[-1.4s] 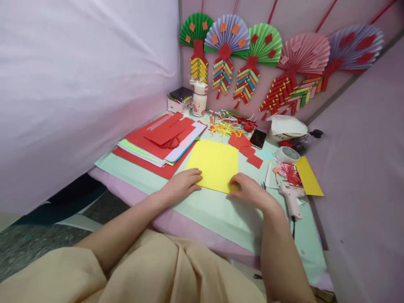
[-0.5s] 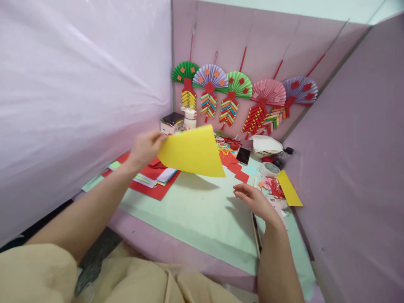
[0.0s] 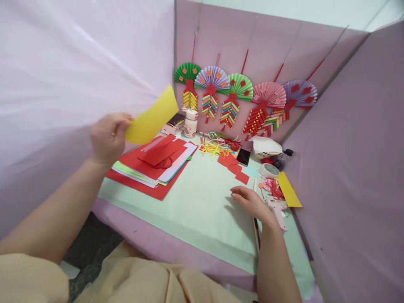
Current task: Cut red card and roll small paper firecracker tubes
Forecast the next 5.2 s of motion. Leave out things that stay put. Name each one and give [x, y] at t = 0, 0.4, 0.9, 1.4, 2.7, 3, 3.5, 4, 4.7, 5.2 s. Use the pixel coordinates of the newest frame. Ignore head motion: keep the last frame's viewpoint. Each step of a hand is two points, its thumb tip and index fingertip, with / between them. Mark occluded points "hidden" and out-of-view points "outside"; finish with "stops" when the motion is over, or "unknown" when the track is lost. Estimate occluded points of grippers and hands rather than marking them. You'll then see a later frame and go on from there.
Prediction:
large yellow card sheet: [153, 117] [164, 152] [172, 154] [172, 155] [164, 152] [165, 151] [163, 150] [163, 152] [165, 147] [161, 148]
slim black craft knife: [257, 235] [257, 235] [255, 219] [214, 178] [240, 174] [248, 179] [247, 185] stops
left hand: [127, 123]/[132, 122] [148, 165]/[149, 165] [158, 175]/[159, 169] [159, 162]/[147, 155] [147, 154]/[145, 151] [145, 153]/[143, 151] [143, 153]/[141, 151] [145, 155]/[142, 151] [144, 154]/[142, 151] [142, 153]/[141, 151]
right hand: [233, 194]/[230, 192] [241, 202]/[238, 198] [256, 234]/[257, 227] [223, 189]/[221, 184] [241, 181]/[242, 176] [243, 180]/[244, 177] [180, 152]/[175, 154] [181, 145]/[175, 146] [155, 170]/[153, 150] [169, 157]/[164, 153]

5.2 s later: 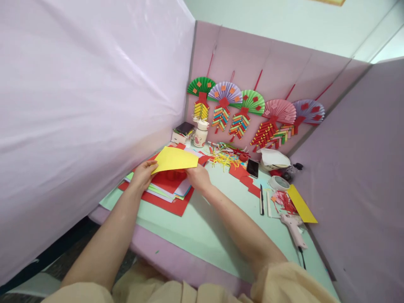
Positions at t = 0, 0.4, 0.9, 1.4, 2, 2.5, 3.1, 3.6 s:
long red card strip: [201, 162] [224, 209] [226, 214] [238, 219] [245, 221] stops
small red card square: [254, 190] [254, 190] [254, 190] [254, 190] [255, 189] [258, 182] [233, 187] [210, 193]
left hand: [159, 165]/[157, 162] [156, 165]/[154, 161] [221, 217]/[225, 201] [240, 227]/[238, 207] [240, 225]/[239, 208] [245, 227]/[242, 208] [213, 190]/[213, 193] [185, 182]/[186, 166]
right hand: [186, 170]/[181, 165] [228, 236]/[216, 223] [222, 194]/[218, 185] [233, 194]/[231, 187] [253, 191]/[257, 184] [258, 179]/[253, 179] [208, 195]/[208, 197] [208, 196]/[206, 199]

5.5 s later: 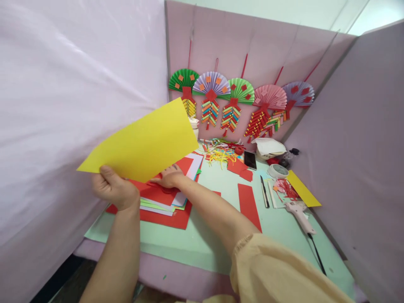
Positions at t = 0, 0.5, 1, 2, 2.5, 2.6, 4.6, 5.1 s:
large yellow card sheet: hidden [114, 162] [118, 145] [163, 164] [163, 167] [158, 169] stops
right hand: [150, 180]/[157, 167] [153, 179]/[154, 165] [159, 176]/[161, 172] [181, 171]/[175, 171] [217, 191]/[213, 187] [222, 190]/[218, 186] [235, 152]/[238, 152] [252, 142]/[253, 142]

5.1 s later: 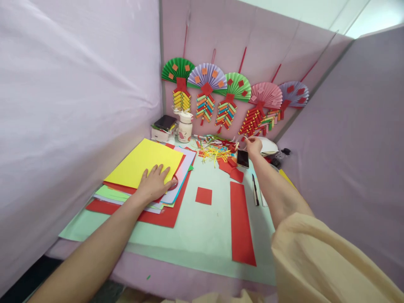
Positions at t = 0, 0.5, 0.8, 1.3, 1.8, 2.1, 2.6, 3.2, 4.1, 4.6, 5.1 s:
long red card strip: [241, 222] [241, 222] [241, 222] [232, 208] [238, 227] [238, 231] stops
thin white tape roll: [242, 143] [244, 152] [212, 184] [209, 204] [209, 200] [205, 185] [206, 184] [195, 173] [216, 182] [211, 183] [210, 188]
left hand: [175, 179]/[169, 168] [184, 173]/[178, 162] [213, 185]/[211, 188] [211, 193]/[212, 200] [209, 190]/[211, 196] [204, 178]/[206, 184] [201, 176]/[201, 179] [194, 168]/[193, 171] [211, 189]/[214, 190] [208, 186]/[209, 176] [207, 185]/[209, 186]
right hand: [246, 140]/[247, 140] [250, 148]/[250, 151] [223, 175]/[222, 177] [230, 174]/[227, 171] [230, 224]/[226, 202] [227, 214]/[223, 197] [217, 186]/[215, 184] [211, 198]/[211, 185] [223, 180]/[220, 174] [219, 184]/[215, 180] [217, 187]/[213, 184]

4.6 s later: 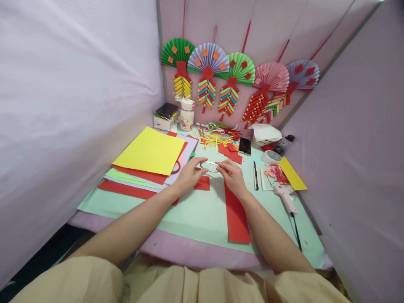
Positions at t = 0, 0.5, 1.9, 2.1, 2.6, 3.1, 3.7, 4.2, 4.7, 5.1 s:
thin white tape roll: [210, 167] [209, 171] [202, 162] [202, 163] [205, 163] [207, 161] [203, 168] [200, 167] stops
left hand: [208, 169]/[208, 161] [207, 168]/[209, 169] [195, 160]/[196, 163] [194, 161]/[196, 163] [197, 163]/[200, 163] [200, 162]/[203, 163] [208, 175]/[210, 168] [207, 175]/[210, 164] stops
right hand: [218, 168]/[214, 164] [215, 170]/[212, 167] [212, 174]/[209, 166] [210, 175]/[208, 166] [213, 170]/[214, 165] [216, 168]/[217, 166] [213, 171]/[212, 169] [210, 171]/[208, 169] [211, 171]/[210, 173] [211, 172]/[211, 173]

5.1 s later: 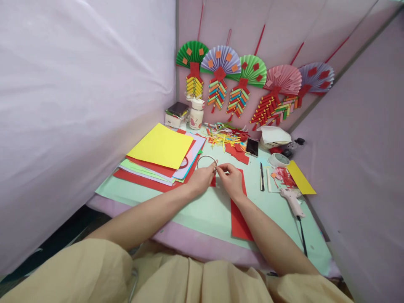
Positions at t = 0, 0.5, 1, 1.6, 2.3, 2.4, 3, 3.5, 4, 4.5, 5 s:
small red card square: [212, 181] [212, 181] [212, 181] [208, 191] stops
thin white tape roll: [206, 166] [206, 163] [201, 169] [191, 178] [195, 188] [195, 189] [193, 191] stops
left hand: [214, 172]/[217, 161] [215, 170]/[218, 163] [213, 166]/[214, 168] [202, 166]/[198, 169] [208, 181]/[206, 183] [208, 182]/[206, 183] [209, 184]/[201, 187] [206, 188]/[200, 190] stops
right hand: [218, 168]/[218, 169] [222, 166]/[221, 168] [225, 164]/[224, 167] [213, 197]/[205, 197] [215, 180]/[216, 188] [215, 181]/[216, 188] [218, 184]/[218, 188] stops

